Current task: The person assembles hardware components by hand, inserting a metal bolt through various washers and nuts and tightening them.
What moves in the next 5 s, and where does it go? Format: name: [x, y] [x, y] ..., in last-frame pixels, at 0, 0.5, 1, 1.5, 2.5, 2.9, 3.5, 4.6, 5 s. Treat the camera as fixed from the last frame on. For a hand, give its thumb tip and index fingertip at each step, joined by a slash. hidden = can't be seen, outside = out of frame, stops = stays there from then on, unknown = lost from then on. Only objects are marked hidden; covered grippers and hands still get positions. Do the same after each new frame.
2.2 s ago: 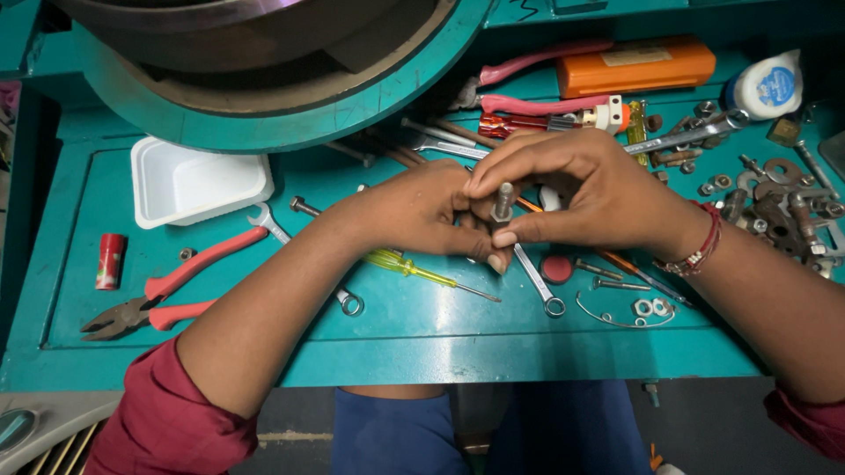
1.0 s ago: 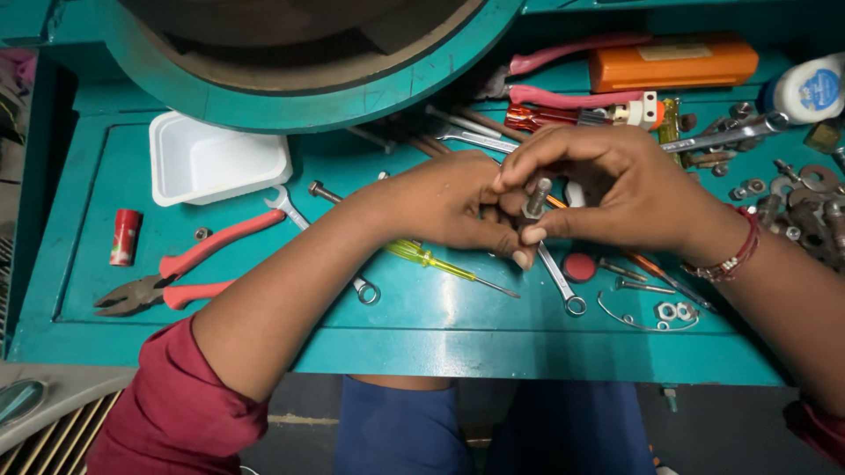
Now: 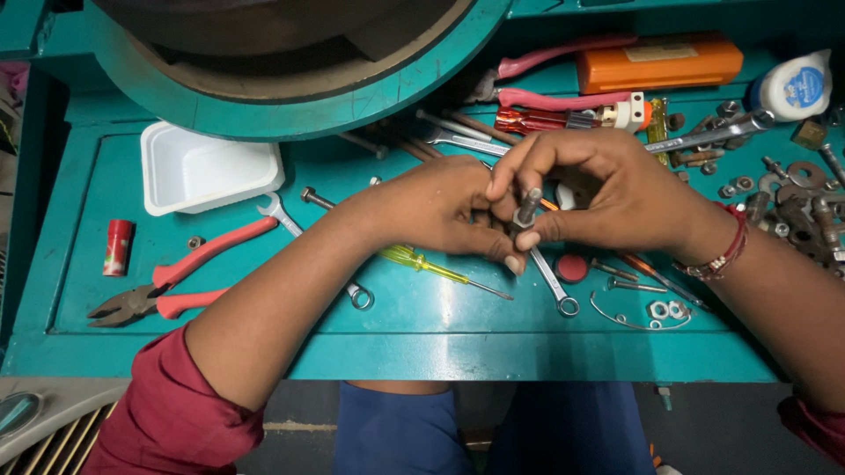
long threaded metal bolt: [526, 212] [525, 208] [526, 214] [525, 213] [529, 214] [528, 215] [528, 208] [535, 134] [522, 131]
small hex nut: [523, 220] [523, 216] [523, 224] [521, 224] [525, 226] [523, 226] [527, 215] [553, 130] [540, 127]
left hand: [515, 270]/[513, 257] [521, 262]/[523, 252] [514, 268]/[519, 260] [512, 269]/[515, 254] [517, 261]/[525, 253] [517, 265]/[525, 254] [517, 269]/[517, 248] [513, 152]/[513, 151] [509, 146]/[506, 147]
right hand: [528, 239]/[533, 203] [524, 243]/[509, 213] [529, 239]/[528, 207] [530, 235]/[505, 204] [524, 251]/[510, 221] [524, 252]/[510, 219] [530, 244]/[512, 223] [564, 142]/[557, 108] [550, 143]/[550, 110]

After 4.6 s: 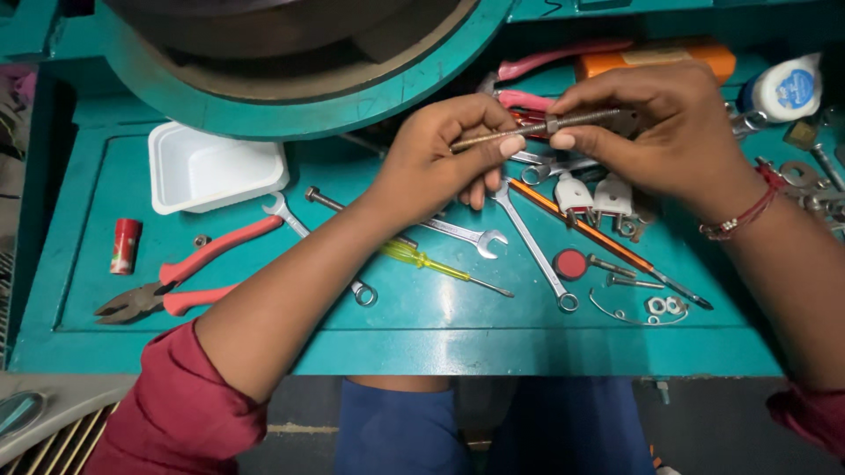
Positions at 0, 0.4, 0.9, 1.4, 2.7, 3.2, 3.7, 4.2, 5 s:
small hex nut: [552, 125] [540, 123] [539, 123] [542, 125] [542, 130] [543, 130] [540, 132] [536, 132] [532, 133]
right hand: [563, 137]/[555, 104] [549, 138]/[549, 106] [551, 135]/[548, 108] [548, 157]/[545, 103] [550, 141]/[544, 113] [543, 154]/[538, 119] [541, 153]/[535, 107] [545, 148]/[539, 84] [539, 136]/[548, 55]

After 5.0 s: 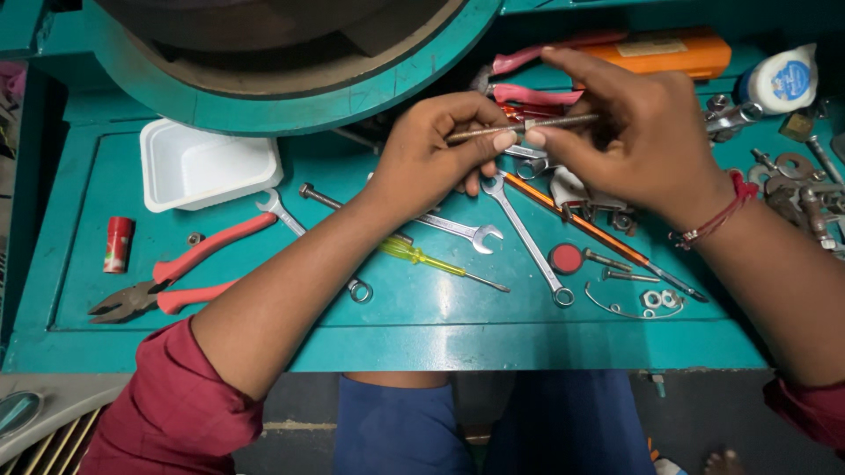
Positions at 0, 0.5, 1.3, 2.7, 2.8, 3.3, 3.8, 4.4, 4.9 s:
long threaded metal bolt: [520, 128] [519, 131] [512, 133] [531, 143] [532, 140] [533, 138] [529, 138] [534, 139] [526, 139]
small hex nut: [529, 127] [530, 129] [526, 130] [538, 143] [538, 141] [537, 137] [536, 136] [535, 138] [529, 137]
left hand: [511, 140]/[508, 140] [514, 143]/[511, 143] [509, 144]/[510, 144] [520, 142]/[517, 149] stops
right hand: [536, 130]/[544, 49] [551, 119]/[543, 93] [529, 151]/[527, 105] [549, 135]/[543, 114] [535, 162]/[538, 113] [538, 151]/[540, 121] [539, 150]/[532, 131] [542, 158]/[540, 126] [545, 143]/[537, 129]

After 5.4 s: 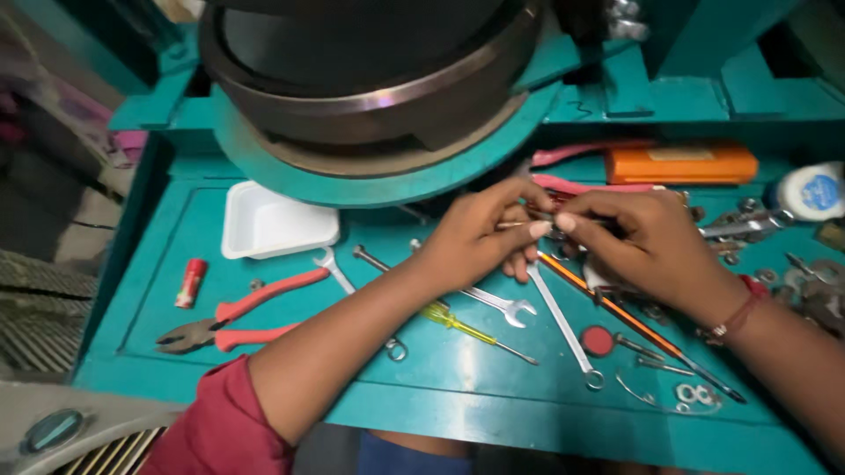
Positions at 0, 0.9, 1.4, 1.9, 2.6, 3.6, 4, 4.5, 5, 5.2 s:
left hand: [541, 229]/[549, 212] [536, 228]/[549, 189] [540, 233]/[553, 200] [544, 233]/[557, 215] [542, 235]/[548, 223] [554, 232]/[567, 203] [548, 232]/[548, 202] [546, 234]/[550, 196] [541, 228]/[550, 190] [546, 228]/[554, 221]
right hand: [567, 226]/[561, 211] [564, 228]/[561, 194] [574, 212]/[562, 187] [559, 243]/[558, 185] [556, 253]/[554, 190] [574, 225]/[565, 184] [578, 212]/[567, 174] [572, 231]/[572, 159] [560, 240]/[570, 165] [567, 217]/[557, 172]

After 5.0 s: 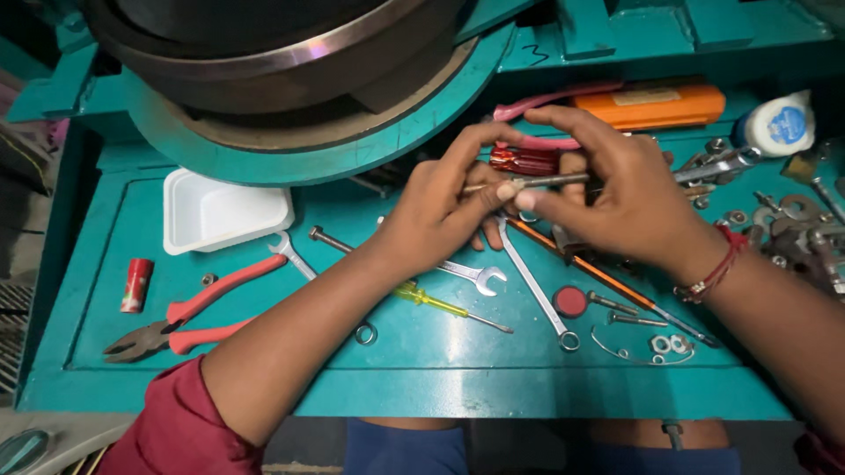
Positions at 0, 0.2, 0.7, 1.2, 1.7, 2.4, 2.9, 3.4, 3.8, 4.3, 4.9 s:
left hand: [507, 189]/[514, 146] [513, 189]/[521, 181] [513, 196]/[517, 182] [514, 196]/[510, 188] [509, 192]/[505, 191] [516, 196]/[517, 193] [516, 197]/[516, 183] [512, 198]/[510, 169] [511, 204]/[510, 173] [512, 211]/[519, 181] [513, 211]/[517, 173]
right hand: [528, 200]/[533, 117] [533, 175]/[520, 126] [533, 175]/[521, 135] [527, 206]/[518, 149] [524, 204]/[516, 146] [530, 184]/[516, 143] [525, 212]/[515, 175] [530, 193]/[527, 195] [533, 199]/[527, 198] [531, 182]/[542, 206] [527, 211]/[545, 217]

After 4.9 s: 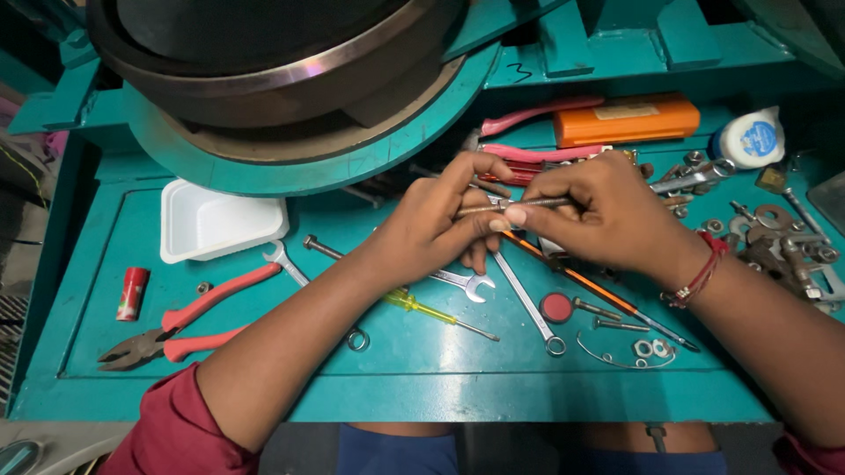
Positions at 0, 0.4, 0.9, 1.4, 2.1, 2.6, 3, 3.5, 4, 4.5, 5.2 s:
left hand: [501, 217]/[506, 180] [490, 201]/[503, 169] [484, 195]/[506, 174] [482, 197]/[507, 175] [480, 189]/[508, 150] [484, 171]/[500, 179] [488, 176]/[503, 178] [491, 181]/[504, 176] [488, 176]/[501, 170] [469, 161]/[498, 172] [475, 165]/[500, 173]
right hand: [515, 217]/[533, 223] [515, 222]/[537, 231] [510, 225]/[531, 226] [513, 192]/[529, 222] [503, 238]/[509, 216] [512, 201]/[511, 201] [506, 214]/[510, 208] [507, 209]/[520, 223] [508, 200]/[517, 209] [514, 192]/[519, 207] [510, 204]/[519, 208]

